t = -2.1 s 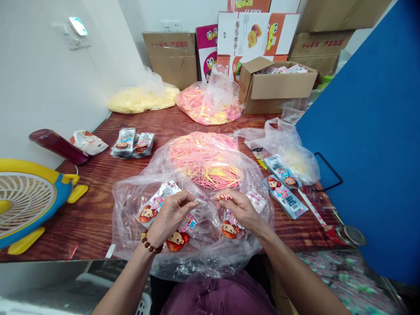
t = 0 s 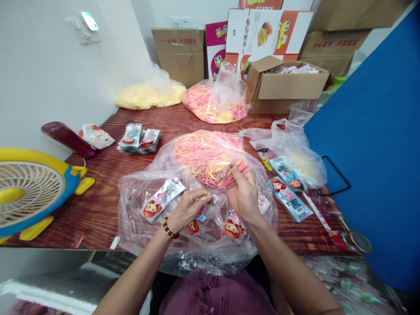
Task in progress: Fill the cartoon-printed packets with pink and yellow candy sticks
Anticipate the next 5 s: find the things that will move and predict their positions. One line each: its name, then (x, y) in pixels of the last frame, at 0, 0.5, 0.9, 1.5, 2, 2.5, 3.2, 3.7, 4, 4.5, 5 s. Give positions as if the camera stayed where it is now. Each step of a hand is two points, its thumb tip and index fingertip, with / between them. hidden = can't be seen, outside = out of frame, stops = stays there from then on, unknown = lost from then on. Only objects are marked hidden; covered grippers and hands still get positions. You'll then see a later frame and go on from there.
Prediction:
cartoon-printed packet: (199, 216) (201, 218) (204, 211) (209, 199) (232, 212) (244, 213) (247, 216) hidden hidden hidden hidden
bunch of pink and yellow candy sticks: (234, 174) (230, 181) (221, 182) (209, 196) (235, 203) (241, 207) (244, 210) hidden hidden hidden hidden
stack of filled cartoon-printed packets: (240, 221) (240, 221) (240, 221) (240, 221) (240, 221) (243, 218) (245, 221) (243, 222) (242, 221) (241, 219) (220, 211)
left hand: (212, 196)/(210, 207) (212, 195)/(211, 205) (212, 188)/(214, 196) (205, 185)/(212, 184) (218, 192)/(222, 184) (237, 215)/(238, 206) (240, 218)/(245, 206) (237, 225)/(240, 205) (237, 227)/(235, 201) (246, 234)/(236, 199) (208, 207)/(214, 195)
right hand: (232, 167)/(230, 168) (229, 175)/(225, 178) (219, 180)/(214, 171) (220, 189)/(219, 194) (247, 196)/(250, 201) (262, 196)/(261, 196) (262, 201)/(263, 201) (256, 211)/(257, 197) (240, 238)/(245, 207) (237, 230)/(243, 205) (228, 212)/(225, 192)

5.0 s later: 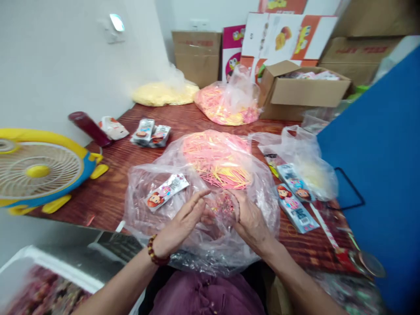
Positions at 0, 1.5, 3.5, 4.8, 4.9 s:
stack of filled cartoon-printed packets: (220, 209) outside hidden hidden hidden
cartoon-printed packet: hidden hidden (139, 208) (172, 187) (172, 187)
left hand: (208, 202)/(215, 192) outside outside (165, 179)/(167, 178) (164, 179)/(166, 181)
right hand: (228, 210)/(227, 191) (120, 240)/(108, 226) (119, 239)/(102, 227) (204, 211)/(195, 209) (204, 209)/(196, 208)

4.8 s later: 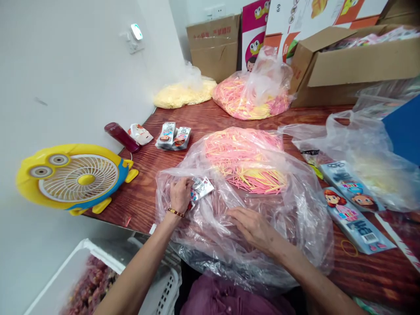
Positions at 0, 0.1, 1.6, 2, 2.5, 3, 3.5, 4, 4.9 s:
cartoon-printed packet: (198, 190) (197, 190) (228, 229) (231, 228) (230, 181) (223, 207) (234, 214) (244, 229) (261, 232)
bunch of pink and yellow candy sticks: hidden hidden hidden hidden (268, 181) (260, 200) (268, 189) (265, 204) (262, 211)
left hand: (190, 182)/(192, 181) (190, 183)/(191, 184) (241, 209)/(238, 220) (241, 208)/(239, 219) (235, 167)/(233, 171) (228, 188)/(228, 191) (239, 200)/(240, 206) (252, 219)/(261, 221) (259, 227)/(272, 227)
right hand: (236, 220)/(225, 218) (235, 218)/(226, 216) (271, 178)/(269, 177) (271, 179)/(266, 180) (267, 181)/(263, 183) (255, 202)/(252, 202) (267, 188)/(260, 185) (262, 207)/(254, 208) (258, 215)/(255, 221)

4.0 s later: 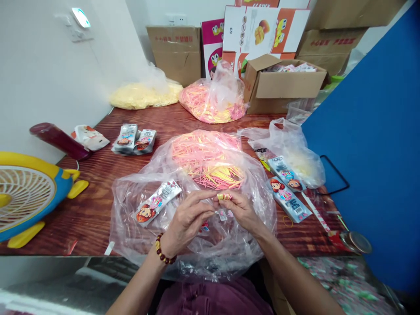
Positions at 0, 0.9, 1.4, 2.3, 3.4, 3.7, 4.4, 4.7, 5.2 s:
cartoon-printed packet: (207, 224) (221, 223) (222, 223) (205, 217) (209, 203) (205, 190) (219, 203) (234, 210) (237, 217)
bunch of pink and yellow candy sticks: (224, 197) (221, 202) (222, 202) (231, 185) (212, 186) (206, 182) (219, 192) (237, 199) (240, 204)
cartoon-printed packet: (157, 202) (157, 202) (157, 202) (157, 202) (157, 202) (157, 202) (157, 202) (157, 202) (163, 195)
left hand: (211, 212)/(218, 213) (217, 219)/(227, 216) (218, 218)/(227, 216) (206, 203)/(210, 205) (208, 187)/(211, 191) (202, 183)/(207, 181) (225, 202)/(225, 198) (225, 209)/(227, 199) (159, 193)/(159, 189)
right hand: (221, 200)/(215, 203) (217, 208)/(216, 214) (219, 207)/(216, 214) (229, 187)/(224, 190) (222, 176)/(219, 157) (222, 180)/(215, 170) (230, 187)/(232, 185) (241, 193)/(243, 194) (228, 178)/(228, 179)

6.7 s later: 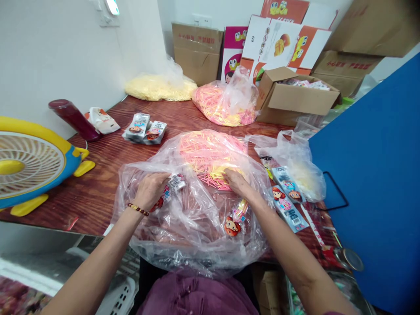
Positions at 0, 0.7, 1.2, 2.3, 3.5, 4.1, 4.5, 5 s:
cartoon-printed packet: (167, 191) (172, 201) (180, 206) (193, 209) (187, 211) (190, 218) (193, 217) (197, 215)
bunch of pink and yellow candy sticks: hidden (225, 184) (222, 189) (228, 194) (225, 193) (211, 186) (223, 176) (224, 178)
left hand: (169, 180)/(172, 178) (175, 184)/(177, 181) (187, 187)/(184, 186) (202, 190)/(197, 194) (200, 190)/(196, 197) (206, 196)/(199, 204) (205, 195)/(202, 205) (208, 193)/(207, 200)
right hand: (225, 178)/(224, 181) (219, 187)/(219, 187) (217, 193)/(214, 193) (222, 196)/(216, 198) (220, 196)/(214, 198) (209, 189)/(209, 196) (218, 179)/(217, 182) (220, 176)/(214, 175)

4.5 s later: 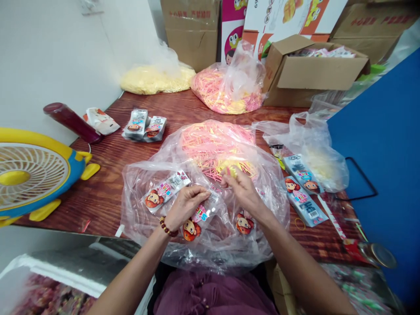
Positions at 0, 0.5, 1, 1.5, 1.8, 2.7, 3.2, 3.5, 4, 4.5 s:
cartoon-printed packet: (200, 216) (205, 214) (214, 202) (221, 188) (223, 186) (250, 216) stops
bunch of pink and yellow candy sticks: (230, 172) (231, 176) (224, 179) (225, 180) (226, 183) (255, 204) stops
cartoon-printed packet: (166, 191) (166, 191) (166, 191) (166, 191) (166, 191) (174, 183) (173, 184) (172, 186) (169, 187) (185, 202)
bunch of pink and yellow candy sticks: hidden hidden hidden hidden hidden hidden hidden hidden (232, 177) (225, 187)
left hand: (212, 193)/(209, 204) (214, 192)/(214, 199) (215, 181)/(218, 184) (217, 181)/(226, 178) (219, 178)/(226, 177) (172, 187)/(169, 179) (170, 180)/(169, 177) (167, 178)/(171, 179) (165, 181)/(169, 179) (192, 183)/(190, 185)
right hand: (225, 176)/(223, 179) (226, 174)/(219, 173) (224, 179)/(219, 158) (236, 179)/(235, 184) (239, 178)/(239, 183) (234, 177)/(233, 176) (229, 171)/(228, 169) (232, 170)/(230, 171) (229, 179)/(226, 181) (222, 189)/(220, 190)

